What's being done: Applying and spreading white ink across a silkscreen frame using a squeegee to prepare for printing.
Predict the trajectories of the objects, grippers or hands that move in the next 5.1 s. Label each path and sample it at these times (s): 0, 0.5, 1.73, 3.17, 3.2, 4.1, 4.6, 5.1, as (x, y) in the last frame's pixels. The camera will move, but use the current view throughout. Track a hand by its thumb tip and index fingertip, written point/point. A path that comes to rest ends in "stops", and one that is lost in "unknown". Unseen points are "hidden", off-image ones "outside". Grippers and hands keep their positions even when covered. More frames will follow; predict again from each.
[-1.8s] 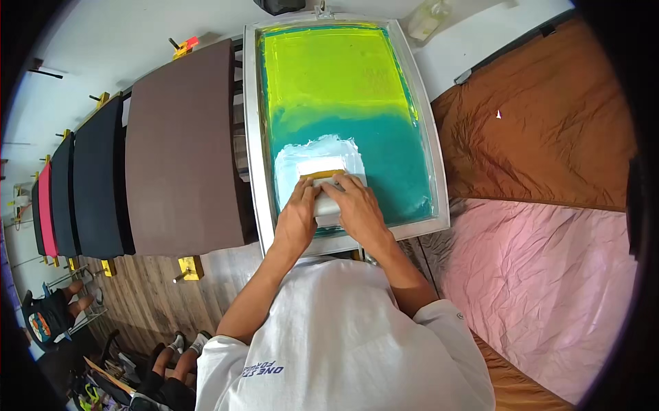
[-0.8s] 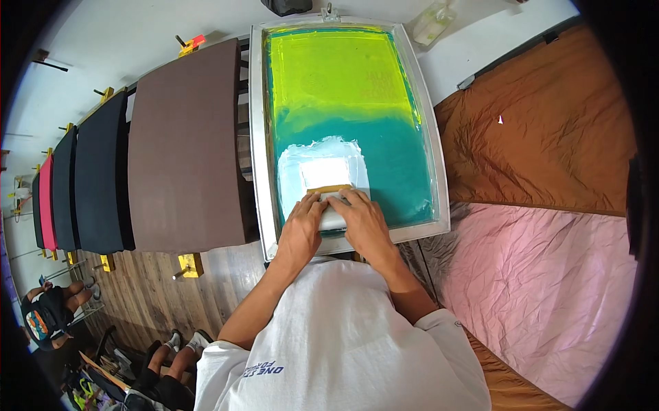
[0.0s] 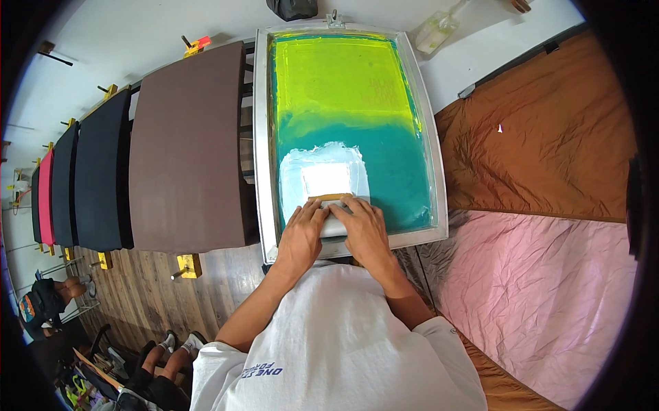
squeegee with metal handle and yellow blade: (333, 216) (331, 218) (334, 236) (334, 246) (334, 247) (345, 210) (343, 231) (343, 164)
left hand: (310, 230)/(324, 207) (310, 233)/(323, 210) (313, 253)/(325, 229) (316, 254)/(325, 232) (317, 259)/(325, 237) (320, 222)/(330, 204) (331, 241)/(337, 220) (326, 173)/(327, 158)
right hand: (353, 229)/(334, 205) (349, 227)/(333, 210) (353, 251)/(335, 226) (354, 248)/(337, 231) (355, 251)/(337, 234) (365, 217)/(347, 196) (366, 246)/(347, 219) (359, 172)/(342, 156)

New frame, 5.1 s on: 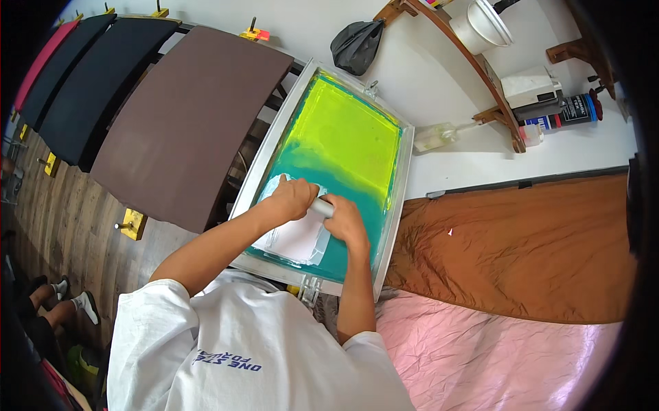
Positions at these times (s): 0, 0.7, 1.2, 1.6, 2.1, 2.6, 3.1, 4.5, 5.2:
squeegee with metal handle and yellow blade: (318, 206) (299, 246) (303, 245) (289, 253) (307, 204) (292, 232) (282, 264) (296, 225) (300, 220)
left hand: (301, 205)/(308, 194) (280, 247)/(292, 237) (279, 246)/(290, 237) (272, 260)/(285, 245) (288, 202)/(298, 192) (271, 231)/(286, 224) (261, 265)/(273, 254) (275, 227)/(292, 217) (273, 220)/(293, 211)
right hand: (328, 217)/(320, 198) (310, 261)/(306, 238) (314, 256)/(304, 241) (301, 272)/(298, 247) (321, 214)/(313, 198) (306, 247)/(301, 225) (298, 275)/(291, 255) (311, 243)/(306, 219) (315, 238)/(308, 213)

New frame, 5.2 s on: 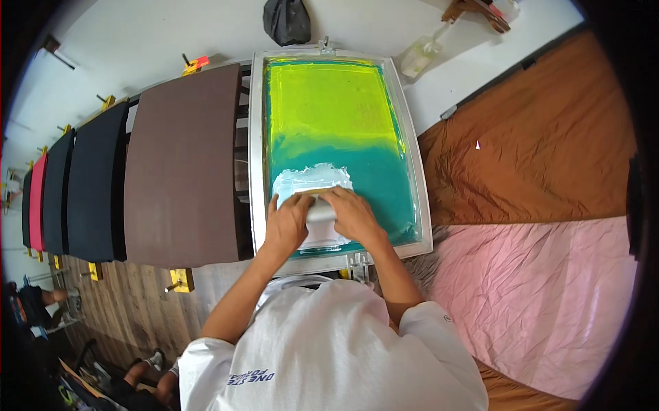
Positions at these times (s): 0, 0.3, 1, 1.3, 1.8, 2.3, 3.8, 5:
squeegee with metal handle and yellow blade: (320, 207) (322, 255) (324, 246) (322, 244) (317, 217) (315, 214) (318, 233) (322, 253)
left hand: (296, 219)/(310, 201) (304, 269)/(313, 248) (302, 258)/(314, 238) (296, 253)/(312, 233) (295, 229)/(311, 207) (294, 231)/(310, 209) (294, 252)/(314, 225) (300, 269)/(319, 243)
right hand: (342, 217)/(325, 197) (342, 264)/(328, 246) (344, 254)/(330, 236) (344, 250)/(327, 233) (335, 224)/(322, 205) (332, 223)/(320, 208) (330, 241)/(324, 229) (340, 259)/(329, 241)

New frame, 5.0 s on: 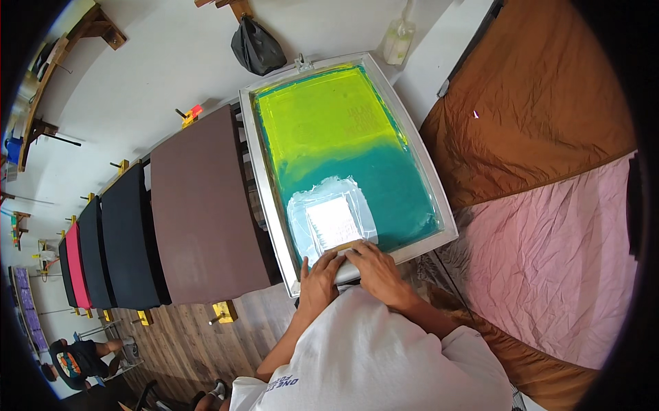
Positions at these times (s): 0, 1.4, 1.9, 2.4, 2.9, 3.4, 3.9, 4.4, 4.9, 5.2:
squeegee with metal handle and yellow blade: (346, 264) (333, 235) (344, 260) (328, 216) (349, 268) (334, 222) (335, 218) (350, 257) (337, 213) (348, 247)
left hand: (328, 283)/(341, 255) (316, 256)/(327, 228) (330, 279)/(338, 251) (310, 230)/(320, 207) (335, 284)/(341, 261) (316, 233)/(323, 218) (317, 232)/(326, 217) (334, 273)/(339, 255) (320, 226)/(326, 210) (332, 260)/(336, 242)
right hand: (364, 266)/(350, 251) (347, 237)/(336, 226) (365, 264)/(348, 248) (349, 215)/(330, 203) (371, 270)/(350, 253) (353, 221)/(332, 209) (355, 222)/(340, 213) (366, 258)/(349, 248) (355, 216)/(337, 203) (367, 252)/(349, 236)

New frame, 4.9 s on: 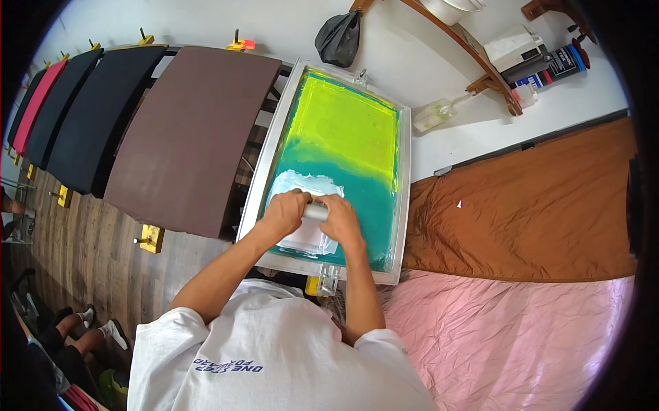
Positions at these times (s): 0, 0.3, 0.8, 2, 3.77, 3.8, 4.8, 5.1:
squeegee with metal handle and yellow blade: (314, 210) (308, 243) (315, 217) (318, 227) (297, 207) (297, 202) (306, 221) (305, 242)
left hand: (294, 211)/(307, 201) (288, 247)/(301, 233) (295, 216)/(306, 209) (297, 225)/(304, 218) (279, 211)/(296, 201) (281, 203)/(299, 194) (285, 224)/(306, 213) (283, 246)/(299, 236)
right hand: (327, 221)/(318, 202) (321, 257)/(314, 235) (330, 227)/(320, 209) (326, 234)/(319, 217) (312, 218)/(306, 208) (315, 210)/(308, 199) (321, 232)/(316, 213) (318, 252)/(311, 236)

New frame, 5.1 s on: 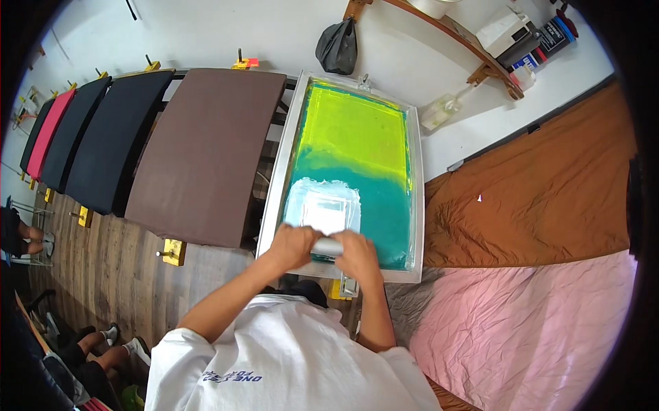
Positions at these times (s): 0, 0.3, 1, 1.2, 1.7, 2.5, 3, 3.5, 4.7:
squeegee with metal handle and yellow blade: (326, 246) (331, 197) (330, 217) (329, 227) (331, 253) (333, 250) (328, 253) (317, 255) (322, 263)
left hand: (305, 251)/(321, 240) (310, 198)/(323, 190) (311, 217)/(322, 210) (310, 228)/(320, 222) (315, 251)/(324, 245) (309, 253)/(326, 243) (305, 257)/(324, 244) (297, 261)/(318, 246) (301, 266)/(319, 250)
right hand: (340, 254)/(332, 238) (345, 204)/(335, 192) (343, 226)/(333, 212) (342, 237)/(333, 222) (347, 260)/(337, 241) (345, 262)/(336, 241) (340, 264)/(332, 243) (331, 267)/(326, 246) (337, 272)/(329, 252)

